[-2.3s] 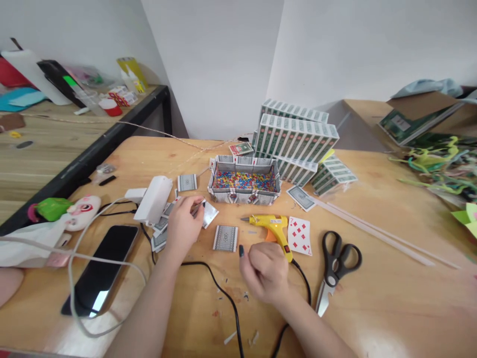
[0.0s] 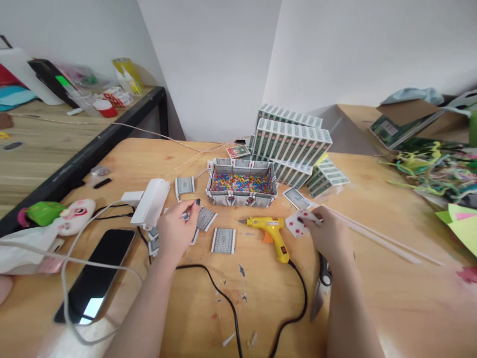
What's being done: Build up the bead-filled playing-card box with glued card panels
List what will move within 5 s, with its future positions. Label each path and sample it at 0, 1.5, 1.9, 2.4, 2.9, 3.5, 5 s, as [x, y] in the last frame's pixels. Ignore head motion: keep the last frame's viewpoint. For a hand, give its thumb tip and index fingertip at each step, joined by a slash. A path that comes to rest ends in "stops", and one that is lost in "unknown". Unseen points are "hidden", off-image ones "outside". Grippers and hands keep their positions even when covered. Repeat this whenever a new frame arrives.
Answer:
nine of diamonds card: [297, 224] [302, 242] stops
two of diamonds card: [297, 199] [293, 196] [290, 196] [293, 194] [297, 192] [245, 220] [219, 205]
left hand: [196, 205]/[198, 204] [213, 216]/[216, 211] [213, 216]/[216, 211] [213, 217]/[216, 213] [214, 217]/[217, 215] [232, 232]/[238, 223] [216, 212]/[215, 213]
right hand: [305, 219]/[307, 222] [302, 193]/[302, 197] [293, 205]/[297, 202] [306, 200]/[294, 190] [303, 188]/[308, 197] [260, 221]/[267, 230] [279, 203]/[277, 195]

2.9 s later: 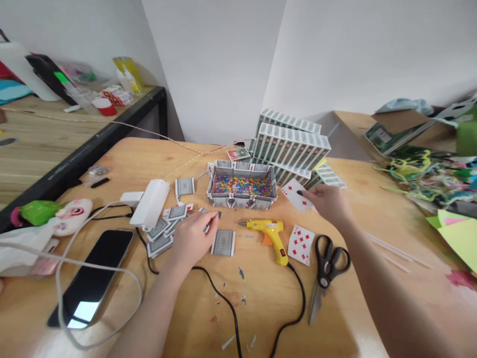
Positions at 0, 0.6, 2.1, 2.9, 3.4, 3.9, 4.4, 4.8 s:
two of diamonds card: [297, 196] [248, 222] [222, 208] [221, 208] [224, 211] [226, 215] [237, 256] [222, 258]
king of hearts card: hidden hidden hidden hidden [285, 192] [241, 225] [241, 237] [235, 236]
left hand: [215, 219]/[218, 217] [234, 235]/[239, 225] [218, 214]/[217, 216] [218, 214]/[217, 213] [218, 215]/[217, 207] [222, 221]/[228, 210] [236, 239]/[236, 242] [232, 229]/[227, 236]
right hand: [303, 192]/[307, 200] [262, 224]/[268, 233] [279, 206]/[277, 198] [281, 199]/[277, 201] [298, 193]/[297, 200] [251, 222]/[256, 236] [249, 230]/[247, 226] [242, 237]/[239, 237]

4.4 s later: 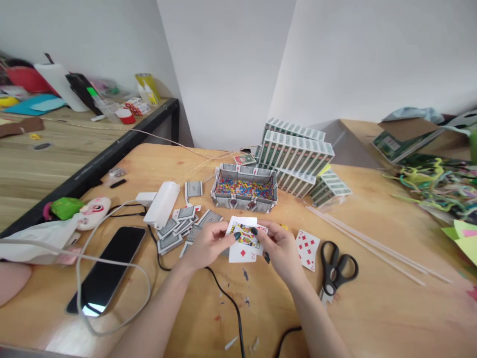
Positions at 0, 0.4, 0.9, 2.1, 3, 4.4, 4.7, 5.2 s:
two of diamonds card: [242, 252] [228, 254] [261, 224] [260, 226] [263, 228] [264, 235] [268, 233] [262, 236]
left hand: [241, 237]/[242, 240] [238, 228]/[233, 235] [237, 223]/[236, 226] [237, 227]/[231, 234] [240, 231]/[231, 238] [246, 232]/[237, 242] [245, 229]/[236, 241] [238, 229]/[231, 246]
right hand: [255, 229]/[253, 227] [248, 235]/[245, 237] [254, 231]/[259, 232] [253, 233]/[249, 231] [253, 233]/[247, 232] [252, 238]/[252, 247] [253, 236]/[252, 239] [250, 240]/[249, 243]

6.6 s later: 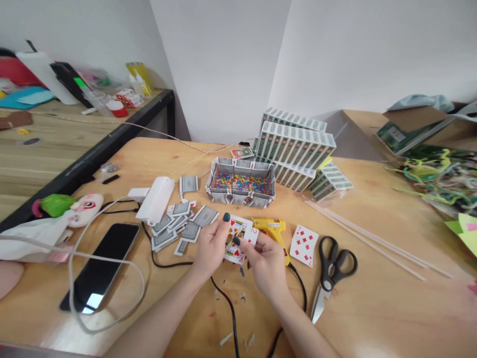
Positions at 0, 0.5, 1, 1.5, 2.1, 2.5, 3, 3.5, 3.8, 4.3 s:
two of diamonds card: [253, 236] [262, 229] [256, 221] [262, 222] [265, 223] [264, 225] [260, 220] stops
king of hearts card: [238, 239] [245, 233] [241, 226] [247, 233] [250, 234] [252, 235] [245, 231] [242, 231] [247, 232] [249, 233]
left hand: [227, 219]/[222, 240] [236, 226]/[231, 240] [232, 225]/[231, 236] [235, 235]/[238, 244] [237, 236]/[238, 247] [240, 238]/[241, 249] [233, 233]/[233, 243] [231, 232]/[231, 242] [237, 239]/[242, 241] [240, 241]/[244, 244]
right hand: [237, 240]/[235, 238] [246, 231]/[243, 234] [254, 229]/[244, 223] [258, 233]/[254, 224] [263, 230]/[258, 218] [264, 229]/[259, 222] [260, 233]/[252, 227] [260, 234]/[254, 236] [259, 234]/[254, 233] [262, 232]/[256, 225]

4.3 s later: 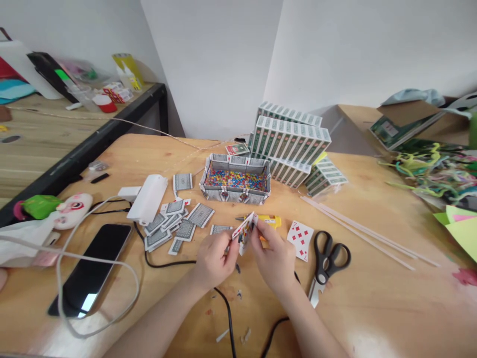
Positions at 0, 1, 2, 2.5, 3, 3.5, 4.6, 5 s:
two of diamonds card: [255, 220] hidden hidden hidden hidden hidden [248, 235] [251, 238]
king of hearts card: [244, 231] [251, 235] [243, 237] [234, 234] [229, 237] [228, 241] [239, 230] [240, 229]
left hand: [235, 239]/[239, 241] [241, 249]/[249, 248] [236, 234]/[244, 227] [234, 228]/[230, 232] [245, 239]/[242, 234] [243, 235]/[244, 231] [229, 219]/[231, 213] [230, 222]/[230, 209]
right hand: [257, 229]/[251, 222] [261, 226]/[259, 235] [255, 227]/[253, 246] [242, 236]/[237, 248] [241, 240]/[242, 262] [238, 241]/[244, 261] [248, 226]/[245, 241] [252, 225]/[254, 207]

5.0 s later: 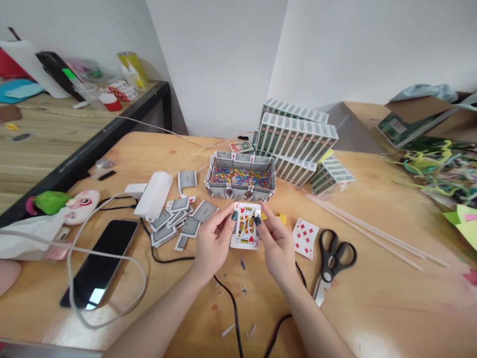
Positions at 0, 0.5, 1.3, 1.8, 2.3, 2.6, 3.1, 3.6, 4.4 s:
two of diamonds card: [256, 235] [244, 220] [245, 219] [235, 229] [254, 239] [256, 240] [257, 241] [256, 245] [248, 264]
king of hearts card: [246, 226] [254, 221] [255, 220] [245, 227] [243, 236] [243, 238] [244, 240] [243, 245] [234, 263]
left hand: [235, 219]/[236, 206] [250, 237]/[245, 202] [254, 243]/[245, 202] [233, 216]/[236, 208] [235, 220]/[238, 215] [235, 221]/[239, 220] [238, 225]/[242, 220] [236, 226]/[239, 227] [234, 238]/[236, 244]
right hand: [258, 222]/[259, 204] [265, 218]/[267, 202] [266, 216]/[268, 200] [258, 223]/[258, 206] [256, 225]/[259, 216] [256, 224]/[253, 221] [257, 224]/[254, 222] [254, 227]/[252, 225] [245, 240]/[243, 251]

